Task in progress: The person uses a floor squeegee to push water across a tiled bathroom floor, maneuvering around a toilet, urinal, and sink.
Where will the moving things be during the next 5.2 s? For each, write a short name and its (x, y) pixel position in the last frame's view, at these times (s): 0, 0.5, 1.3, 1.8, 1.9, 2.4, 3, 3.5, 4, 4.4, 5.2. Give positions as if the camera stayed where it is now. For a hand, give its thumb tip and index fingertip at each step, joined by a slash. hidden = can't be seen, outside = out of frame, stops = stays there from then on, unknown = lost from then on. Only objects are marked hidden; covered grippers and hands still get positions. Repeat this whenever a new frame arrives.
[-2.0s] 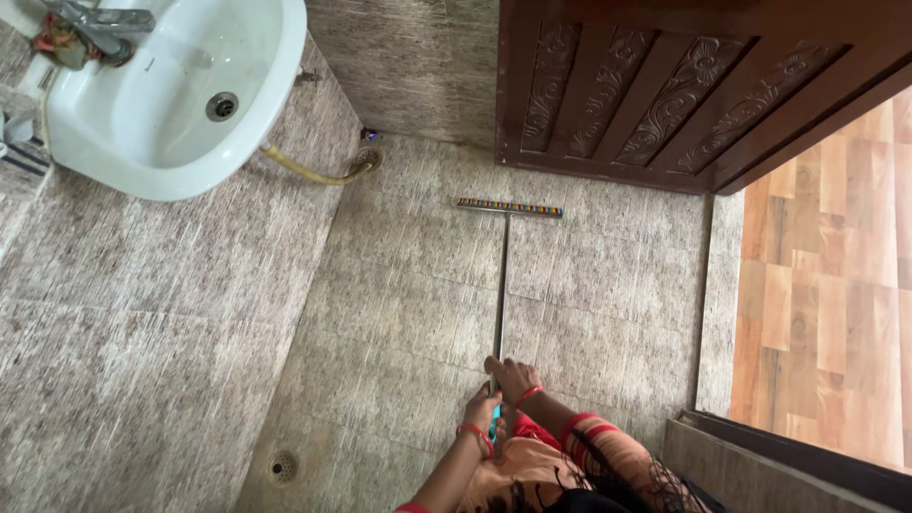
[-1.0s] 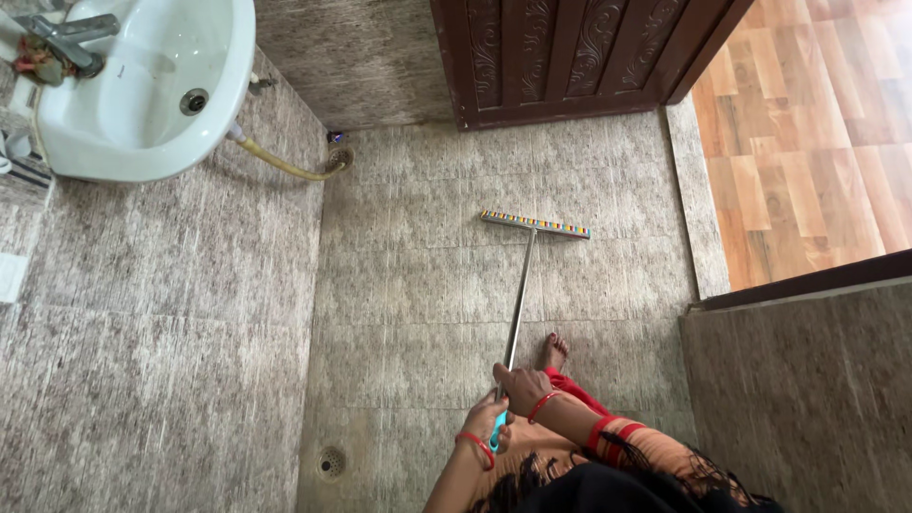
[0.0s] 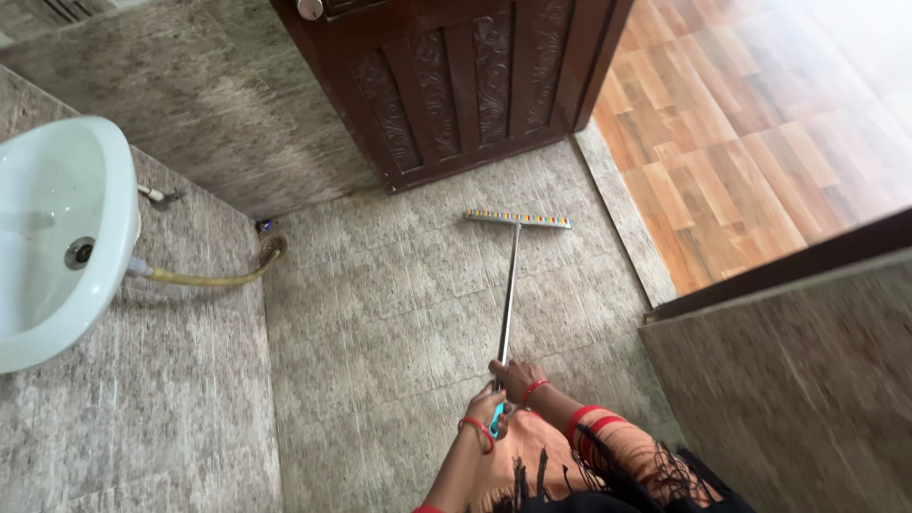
long-handled floor squeegee with teal grip: (510, 292) (534, 359) (545, 271) (543, 321) (541, 331) (577, 359) (562, 317) (552, 289) (541, 357) (516, 300) (498, 341)
left hand: (504, 389)/(506, 381) (502, 465)/(507, 452) (540, 353)/(543, 355) (537, 380)/(552, 399) (547, 389)/(562, 404) (585, 440)/(594, 427) (577, 427)/(589, 411) (587, 386)/(587, 376) (620, 480)/(617, 470) (581, 401)/(579, 388) (610, 407)/(601, 389)
right hand: (503, 388)/(497, 370) (507, 456)/(509, 443) (539, 358)/(524, 340) (533, 403)/(527, 381) (541, 415)/(533, 390) (604, 451)/(599, 431) (575, 445)/(582, 415) (574, 416)/(585, 387) outside/(628, 489) (586, 435)/(584, 402) (639, 433)/(615, 397)

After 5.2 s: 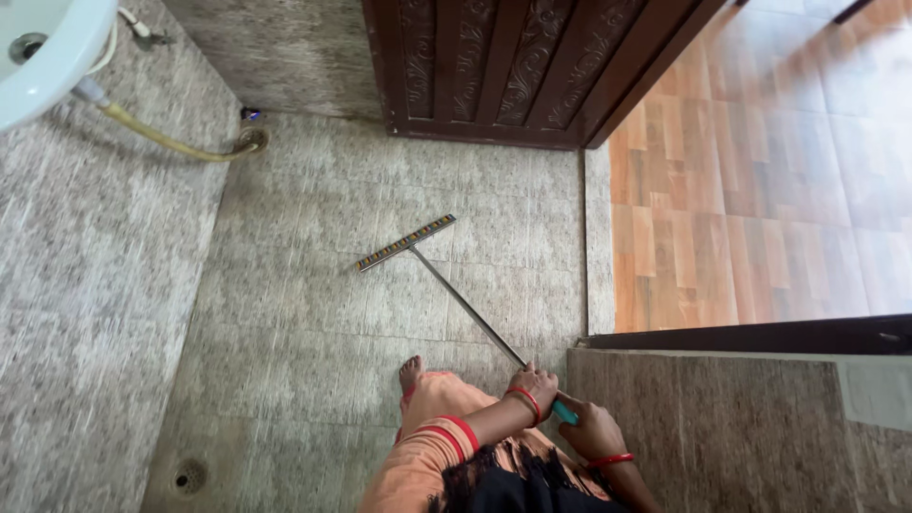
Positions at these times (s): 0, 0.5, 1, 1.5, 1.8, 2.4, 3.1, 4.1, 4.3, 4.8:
long-handled floor squeegee with teal grip: (466, 305) (429, 264) (398, 243) (400, 274) (358, 278) (324, 279) (336, 277) (254, 313) (277, 305) (337, 263)
left hand: (547, 398)/(544, 380) (507, 351)/(508, 333) (483, 311)/(480, 294) (508, 317)/(505, 309) (468, 318)/(461, 303) (439, 291)/(429, 276) (452, 274)/(443, 256) (368, 290)/(352, 284) (390, 269)/(374, 263) (437, 231)/(420, 235)
right hand: (565, 428)/(556, 391) (524, 370)/(513, 339) (502, 320)/(482, 298) (530, 323)/(509, 304) (484, 327)/(462, 307) (448, 291)/(423, 278) (477, 272)/(449, 260) (380, 296)/(359, 288) (404, 272)/(381, 266) (447, 248)/(432, 248)

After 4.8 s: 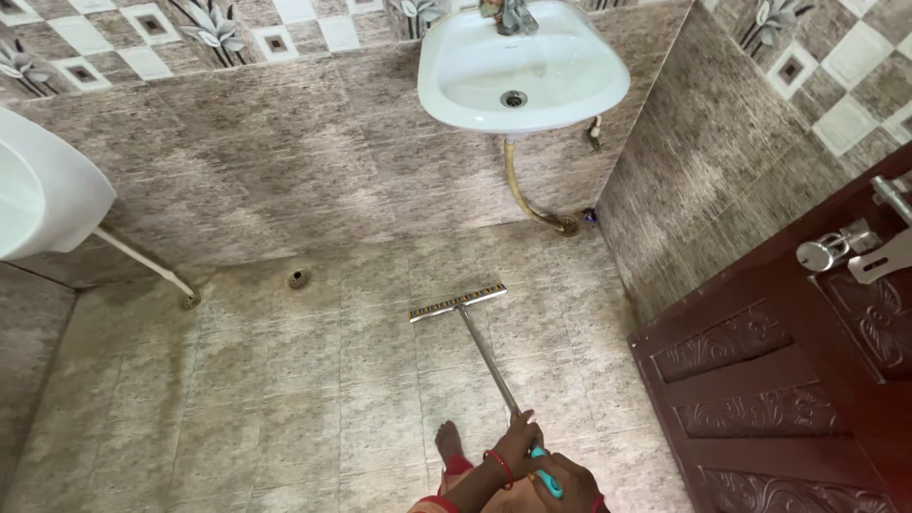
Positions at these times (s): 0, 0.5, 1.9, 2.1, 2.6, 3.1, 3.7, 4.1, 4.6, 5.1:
long-handled floor squeegee with teal grip: (489, 362) (453, 306) (456, 310) (451, 288) (466, 347) (469, 342) (460, 303) (481, 340) (479, 354) (474, 342)
left hand: (553, 460)/(542, 441) (484, 411)/(489, 386) (485, 409)/(487, 396) (478, 376)/(482, 364) (497, 439)/(498, 420) (493, 444)/(494, 432) (489, 392)/(488, 374) (508, 440)/(509, 424) (508, 470)/(512, 447) (517, 423)/(518, 410)
right hand: (537, 479)/(532, 460) (479, 425)/(475, 411) (478, 429)/(478, 422) (477, 397)/(471, 389) (493, 462)/(489, 455) (494, 475)/(489, 465) (491, 417)/(481, 404) (515, 464)/(502, 451) (512, 491)/(511, 485) (508, 440)/(507, 428)

